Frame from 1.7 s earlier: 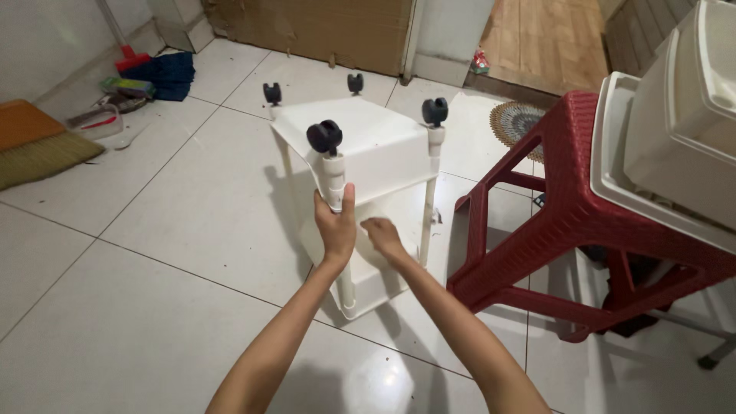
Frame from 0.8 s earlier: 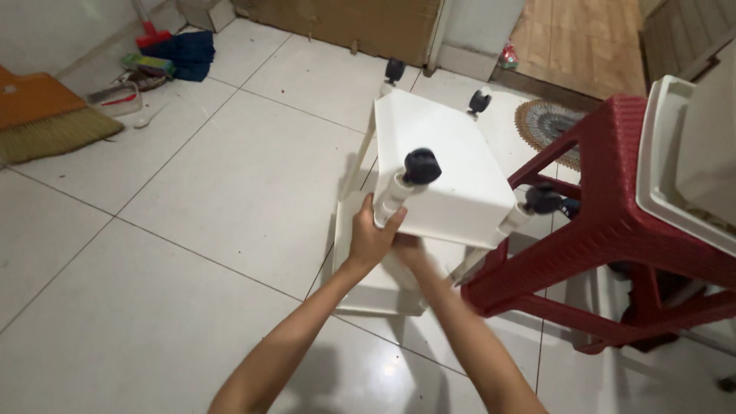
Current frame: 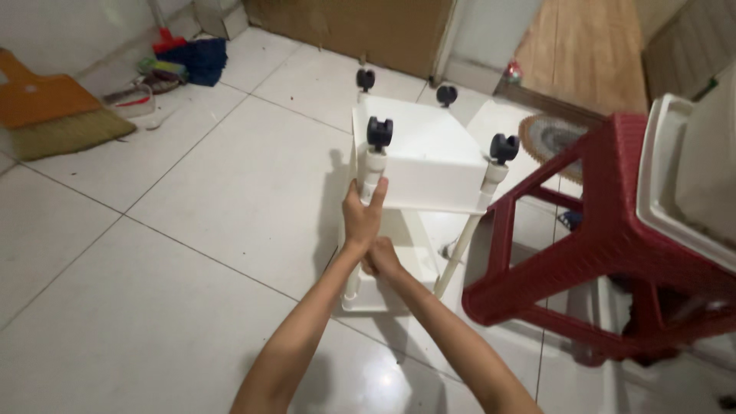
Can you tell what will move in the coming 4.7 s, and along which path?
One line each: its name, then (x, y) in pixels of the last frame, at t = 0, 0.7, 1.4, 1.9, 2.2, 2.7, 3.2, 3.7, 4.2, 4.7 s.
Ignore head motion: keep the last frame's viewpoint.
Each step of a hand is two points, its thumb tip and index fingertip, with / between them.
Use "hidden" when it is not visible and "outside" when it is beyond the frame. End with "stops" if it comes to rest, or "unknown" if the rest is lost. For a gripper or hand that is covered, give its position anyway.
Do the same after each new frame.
white cart base with black caster wheels: (423, 159) (381, 136) (384, 104) (360, 121) (360, 80) (380, 55) (400, 53) (406, 48) (402, 72) (362, 72)
white plastic tray: (391, 270) (380, 263) (346, 236) (342, 247) (373, 211) (401, 191) (413, 186) (400, 195) (384, 204) (386, 203)
white plastic pole: hidden (395, 188) (434, 185) (426, 201) (449, 154) (488, 133) (507, 139) (502, 147) (479, 180) (415, 201)
left hand: (385, 182)/(377, 181) (342, 147)/(336, 164) (411, 170)/(385, 176) (331, 167)/(322, 178) (317, 149)/(319, 172) (323, 145)/(331, 161) (346, 148)/(343, 161) (344, 142)/(348, 168) (315, 146)/(317, 164) (351, 149)/(301, 130)
right hand: (362, 243)/(362, 253) (427, 213)/(448, 206) (376, 203)/(380, 206) (359, 223)/(359, 236) (478, 167)/(473, 188) (372, 170)/(384, 184) (340, 179)/(348, 190) (365, 126)/(358, 137) (516, 168)/(508, 164) (419, 188)/(405, 207)

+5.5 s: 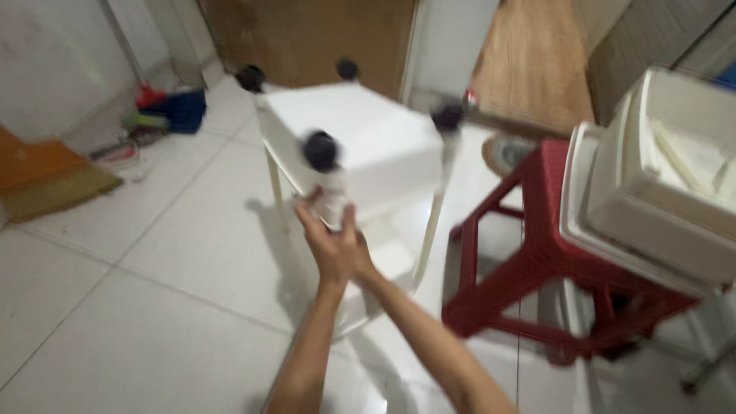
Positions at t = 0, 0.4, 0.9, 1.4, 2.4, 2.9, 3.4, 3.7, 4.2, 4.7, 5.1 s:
white cart base with black caster wheels: (354, 147) (369, 153) (393, 147) (387, 149) (360, 170) (378, 155) (380, 210) (401, 211) (404, 206) (395, 206) (395, 206)
white plastic tray: (368, 270) (367, 273) (387, 273) (383, 263) (360, 273) (355, 290) (350, 321) (350, 336) (336, 334) (349, 306) (346, 305)
white plastic pole: (339, 259) (337, 262) (347, 263) (333, 251) (305, 291) (298, 242) (313, 249) (331, 257) (311, 251) (333, 222) (336, 220)
left hand: (336, 197)/(306, 187) (350, 208)/(324, 195) (360, 214)/(338, 202) (333, 216)/(337, 219) (296, 271)/(302, 273) (313, 263)/(302, 267) (381, 279)/(368, 263) (393, 380)/(381, 324) (369, 374)/(369, 312) (335, 241)/(311, 222) (336, 233)/(324, 233)
right hand: (340, 220)/(340, 219) (353, 209)/(349, 215) (352, 214)/(350, 211) (367, 243)/(368, 260) (402, 207)/(411, 236) (430, 182)/(428, 211) (412, 201)/(407, 214) (438, 210)/(431, 219) (447, 205)/(435, 212) (396, 230)/(418, 208) (340, 306)/(352, 263)

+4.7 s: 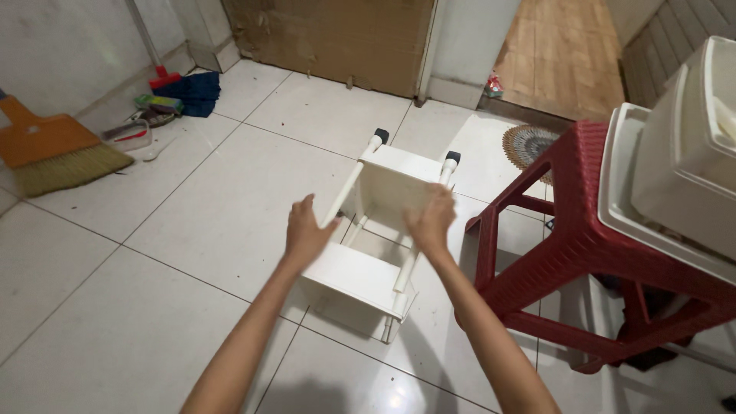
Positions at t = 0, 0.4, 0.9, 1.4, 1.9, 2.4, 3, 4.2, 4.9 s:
white cart base with black caster wheels: (403, 190) (403, 190) (403, 190) (393, 172) (365, 212) (372, 222) (354, 210) (354, 160) (353, 164)
white plastic tray: (351, 290) (348, 289) (344, 285) (288, 230) (241, 247) (260, 306) (256, 306) (322, 286) (323, 274)
white plastic pole: (338, 201) (341, 200) (329, 207) (306, 152) (281, 171) (301, 236) (305, 242) hidden hidden
left hand: (339, 221)/(316, 200) (341, 213)/(329, 213) (389, 352)/(375, 335) (343, 253)/(337, 245) (263, 189)/(255, 194) (255, 243)/(241, 253) (374, 194)/(378, 202) (370, 249)/(344, 226) (362, 251)/(344, 223)
right hand: (403, 214)/(427, 192) (340, 287)/(356, 242) (419, 294)/(405, 269) (376, 298)/(366, 274) (359, 277)/(369, 278) (365, 286)/(378, 283) (357, 275)/(351, 273) (339, 264)/(337, 260) (343, 264)/(345, 258)

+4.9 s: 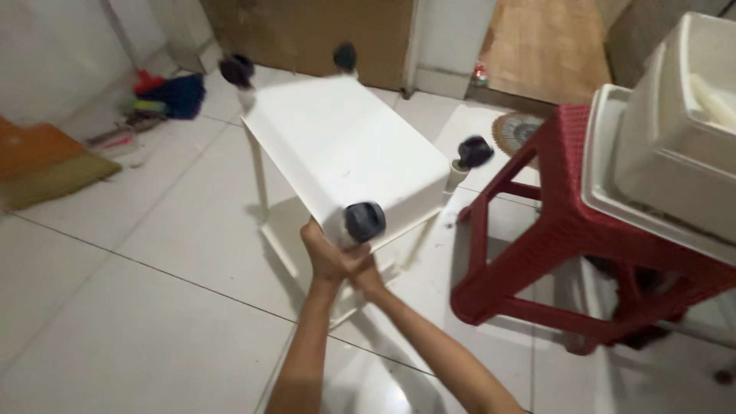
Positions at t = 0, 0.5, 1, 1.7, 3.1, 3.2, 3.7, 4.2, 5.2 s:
white cart base with black caster wheels: (345, 152) (345, 143) (336, 148) (330, 180) (279, 172) (268, 174) (241, 285) (308, 293) (357, 229)
white plastic tray: (322, 265) (326, 269) (324, 262) (319, 253) (358, 236) (376, 224) (367, 217) (362, 184) (271, 182)
left hand: (359, 238)/(340, 211) (365, 235)/(355, 218) (355, 237)/(342, 219) (362, 235)/(349, 222) (365, 249)/(357, 243) (359, 240)/(344, 231) (343, 253)/(327, 255) (304, 207)/(268, 179) (278, 234)/(260, 241)
right hand: (342, 255)/(344, 249) (338, 256)/(339, 249) (339, 252)/(337, 248) (403, 228)/(412, 218) (391, 265)/(407, 255) (400, 243)/(397, 249) (396, 211)/(402, 217) (361, 231)/(371, 216) (328, 274)/(355, 269)

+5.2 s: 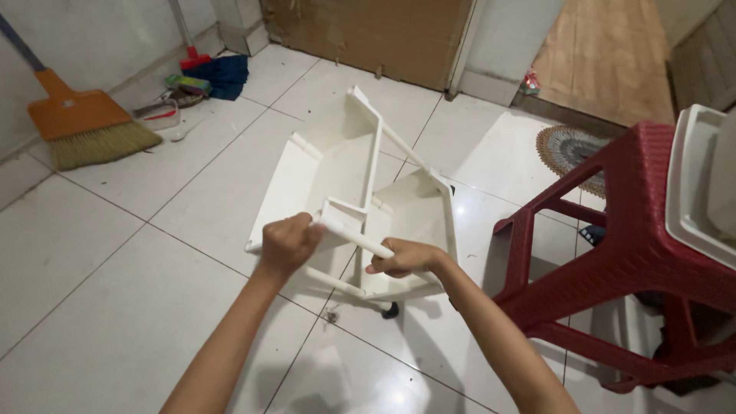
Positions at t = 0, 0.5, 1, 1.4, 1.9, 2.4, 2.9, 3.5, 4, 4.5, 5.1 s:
white cart base with black caster wheels: (408, 230) (424, 227) (430, 240) (455, 215) (440, 215) stops
white plastic tray: (322, 173) (337, 180) (344, 178) (331, 220) (270, 194) (301, 185) (350, 203) (375, 214) (364, 213) (373, 185) (352, 166)
white plastic pole: hidden hidden hidden (369, 245) (343, 218) (392, 195) (428, 199) (455, 257) (443, 221) (425, 253) (423, 213)
left hand: (326, 225)/(306, 230) (373, 216)/(348, 221) (372, 228)/(344, 225) (331, 180)/(324, 191) (238, 153)/(230, 186) (149, 172)/(178, 176) (200, 153)/(220, 149) (390, 205)/(368, 211) (380, 178)/(362, 193) (364, 188)/(342, 199) (359, 170)/(339, 186)
right hand: (369, 272)/(397, 270) (394, 228)/(391, 228) (382, 260)/(401, 260) (403, 230)/(409, 239) (386, 253)/(397, 248) (398, 210)/(418, 188) (416, 207)/(420, 203) (426, 230)/(427, 250) (408, 203)/(431, 210) (411, 220)/(416, 246) (398, 200)/(415, 202)

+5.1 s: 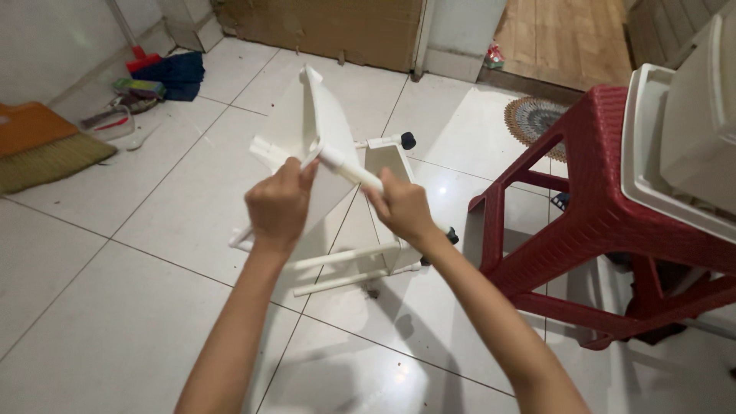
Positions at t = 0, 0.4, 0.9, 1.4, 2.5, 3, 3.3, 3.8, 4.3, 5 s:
white plastic tray: (308, 155) (347, 160) (309, 176) (344, 158) (331, 169) (341, 167) (316, 187) (333, 160) outside outside
white plastic pole: (391, 198) (395, 258) (398, 195) (387, 257) (381, 236) (393, 265) (396, 231) (444, 203) outside outside
left hand: (316, 159)/(297, 178) (313, 185)/(293, 197) (321, 158)/(304, 179) (306, 183)/(289, 195) (307, 178)/(292, 193) (300, 192)/(288, 205) (301, 185)/(288, 201) (343, 160)/(300, 165) outside outside
right hand: (364, 187)/(382, 187) (363, 230)/(375, 251) (361, 182)/(384, 181) (363, 237)/(371, 256) (365, 231)/(374, 225) (364, 240)/(365, 254) (367, 217)/(379, 217) (430, 195)/(441, 196) outside outside

